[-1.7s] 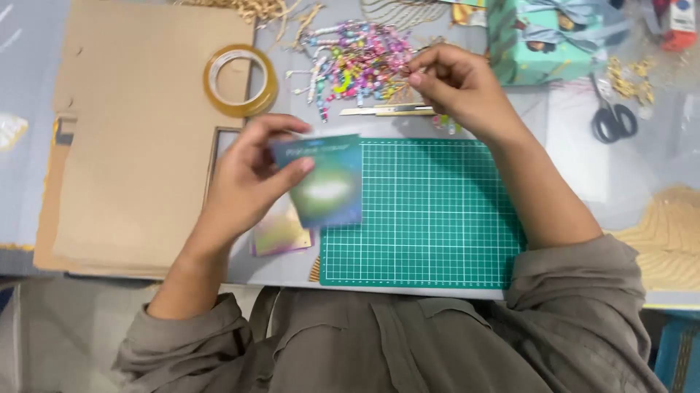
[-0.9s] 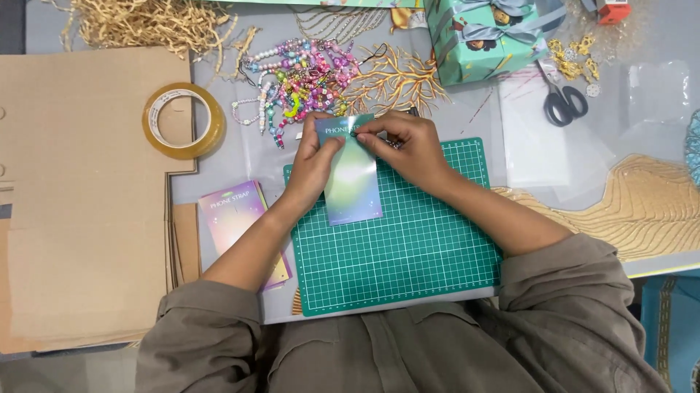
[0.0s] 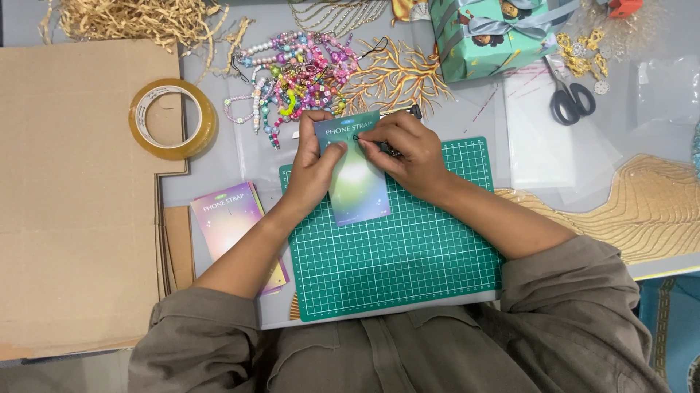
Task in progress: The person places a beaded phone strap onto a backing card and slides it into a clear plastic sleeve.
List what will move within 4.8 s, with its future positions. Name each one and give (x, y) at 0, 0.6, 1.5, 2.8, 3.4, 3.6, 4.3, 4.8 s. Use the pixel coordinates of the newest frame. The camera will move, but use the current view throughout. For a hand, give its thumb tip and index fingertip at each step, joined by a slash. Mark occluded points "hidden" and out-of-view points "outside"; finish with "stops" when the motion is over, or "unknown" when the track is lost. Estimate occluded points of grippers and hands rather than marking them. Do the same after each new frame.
blue-green phone strap backing card: (354, 169) (353, 172) (359, 176) (360, 174) (351, 171) (362, 190) stops
green, pink and white beaded phone strap: (390, 151) hidden hidden hidden (404, 154) (388, 158) (383, 160) (362, 142)
left hand: (334, 143)/(329, 123) (340, 143)/(335, 122) (343, 142)/(339, 123) (343, 140)/(338, 122) (339, 138)/(322, 106) (355, 152)/(349, 117) (381, 157)/(378, 150) (360, 140)/(356, 130)
right hand: (363, 137)/(361, 135) (361, 140)/(362, 140) (361, 141)/(363, 140) (364, 133)/(363, 132) (386, 133)/(384, 126) (381, 127)/(379, 127) (377, 128)/(381, 117) (350, 169)/(345, 115)

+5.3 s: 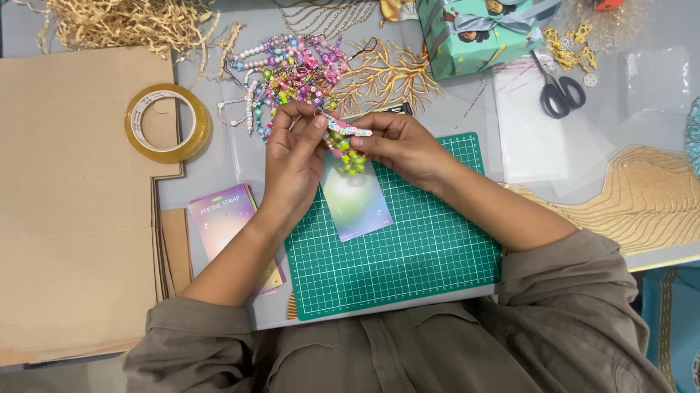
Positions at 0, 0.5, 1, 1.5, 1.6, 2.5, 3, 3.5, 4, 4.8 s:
green, pink and white beaded phone strap: (345, 143) (342, 141) (348, 138) (349, 153) (341, 144) (353, 129) (334, 126) (333, 153) (334, 150) (342, 151)
left hand: (322, 118)/(309, 112) (325, 124)/(320, 113) (336, 130)/(324, 108) (336, 130)/(341, 121) (328, 124)/(332, 114) (314, 121)/(316, 113) (303, 120)/(305, 112) (316, 127)/(320, 115) (307, 120)/(308, 116) (315, 126)/(314, 119)
right hand: (350, 141)/(343, 130) (347, 139)/(351, 112) (370, 124)/(359, 122) (367, 119)/(375, 112) (344, 160)/(359, 147) (377, 115)/(373, 101) (353, 143)/(344, 134) (337, 167)/(336, 145) (351, 162)/(345, 162) (367, 147)/(357, 119)

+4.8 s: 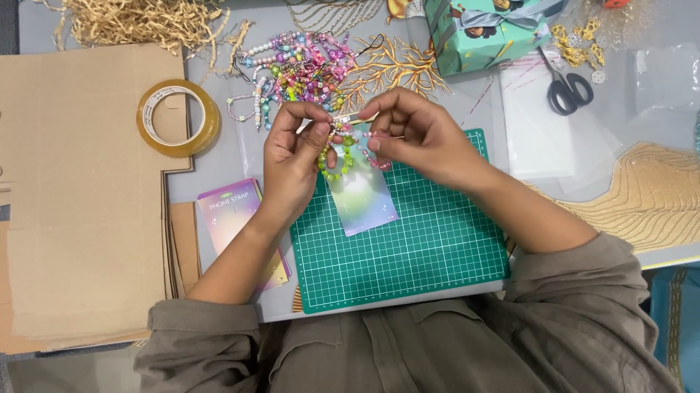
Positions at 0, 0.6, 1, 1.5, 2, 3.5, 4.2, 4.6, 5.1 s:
green, pink and white beaded phone strap: (349, 147) (350, 125) (341, 144) (358, 138) (344, 139) (349, 159) (375, 166) (397, 137) (437, 143)
left hand: (322, 122)/(321, 116) (331, 130)/(328, 126) (321, 125)/(320, 121) (332, 133)/(329, 132) (325, 128)/(320, 122) (357, 145)/(349, 119) (352, 148)/(354, 141) (334, 148)/(320, 132) (342, 145)/(327, 132)
right hand: (373, 143)/(363, 115) (398, 111)/(381, 127) (376, 185)/(362, 212) (363, 145)/(362, 123) (384, 128)/(378, 118) (359, 153)/(347, 131) (360, 153)/(360, 145) (369, 149)/(366, 143) (363, 145)/(362, 141)

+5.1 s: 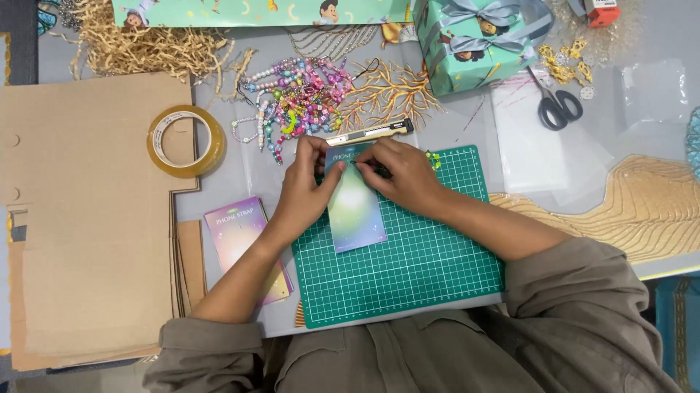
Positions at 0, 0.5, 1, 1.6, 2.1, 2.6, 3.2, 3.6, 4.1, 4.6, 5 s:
green, pink and white beaded phone strap: (431, 160) (431, 160) (429, 161) (430, 160) (429, 160) (430, 160) (430, 159) (430, 159) (430, 159) (429, 159) (394, 168)
left hand: (340, 164)/(326, 152) (332, 164)/(322, 155) (338, 168)/(327, 159) (340, 169)/(330, 160) (342, 168)/(335, 162) (345, 167)/(337, 161) (342, 167)/(333, 161) (341, 166)/(332, 160) (350, 176)/(334, 161) (345, 170)/(342, 159) (341, 175)/(332, 152)

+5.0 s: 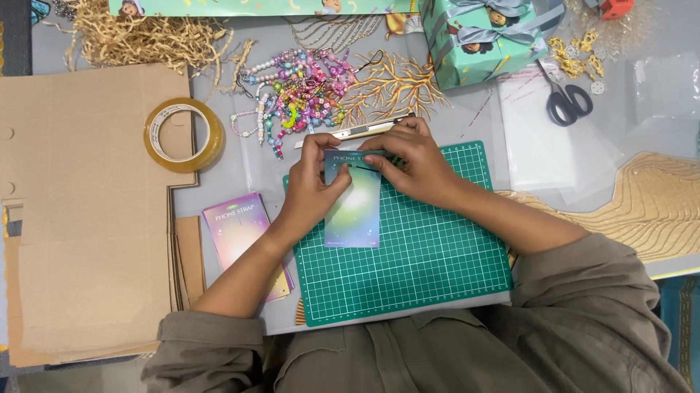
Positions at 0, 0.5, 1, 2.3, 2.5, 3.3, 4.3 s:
blue-green phone strap backing card: (352, 199) (352, 195) (354, 192) (361, 201) (367, 214) (353, 195) (345, 198)
green, pink and white beaded phone strap: (398, 163) (392, 169) (395, 166) (386, 179) (396, 205) (386, 194) (382, 178)
left hand: (343, 169)/(334, 145) (339, 161)/(336, 143) (332, 162)/(335, 140) (333, 157)/(332, 145) (347, 164)/(350, 156) (344, 152)/(341, 137) (340, 149)/(323, 132)
right hand: (365, 156)/(360, 149) (374, 195)/(370, 146) (384, 180)/(378, 166) (365, 172)/(357, 145) (356, 166)/(354, 161) (345, 149)/(349, 144) (395, 182)/(398, 176)

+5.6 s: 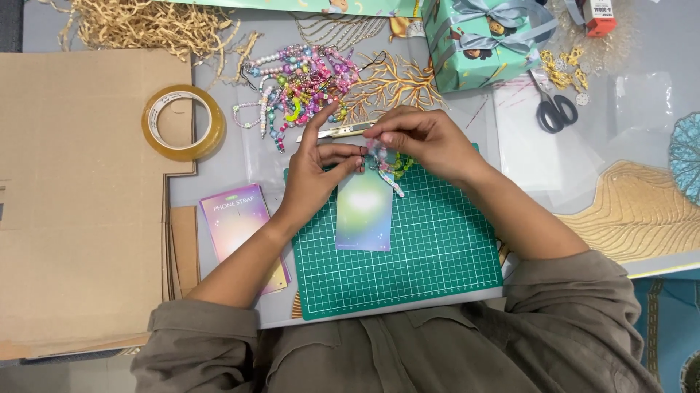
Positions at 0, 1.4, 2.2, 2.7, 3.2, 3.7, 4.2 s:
blue-green phone strap backing card: (364, 201) (364, 201) (364, 201) (364, 201) (364, 201) (361, 200) (349, 197)
green, pink and white beaded phone strap: (387, 165) (378, 160) (379, 170) (378, 171) (376, 170) (372, 163) (371, 164)
left hand: (360, 162)/(332, 103) (352, 159)/(334, 103) (356, 168)/(341, 112) (353, 166)/(344, 124) (355, 157)/(357, 147) (355, 157)/(355, 152) (338, 144)/(333, 165)
right hand: (379, 140)/(369, 131) (370, 152)/(373, 152) (365, 164)/(368, 154) (361, 158)/(358, 150) (362, 155)/(365, 152) (367, 156)/(368, 154) (371, 155)/(371, 154)

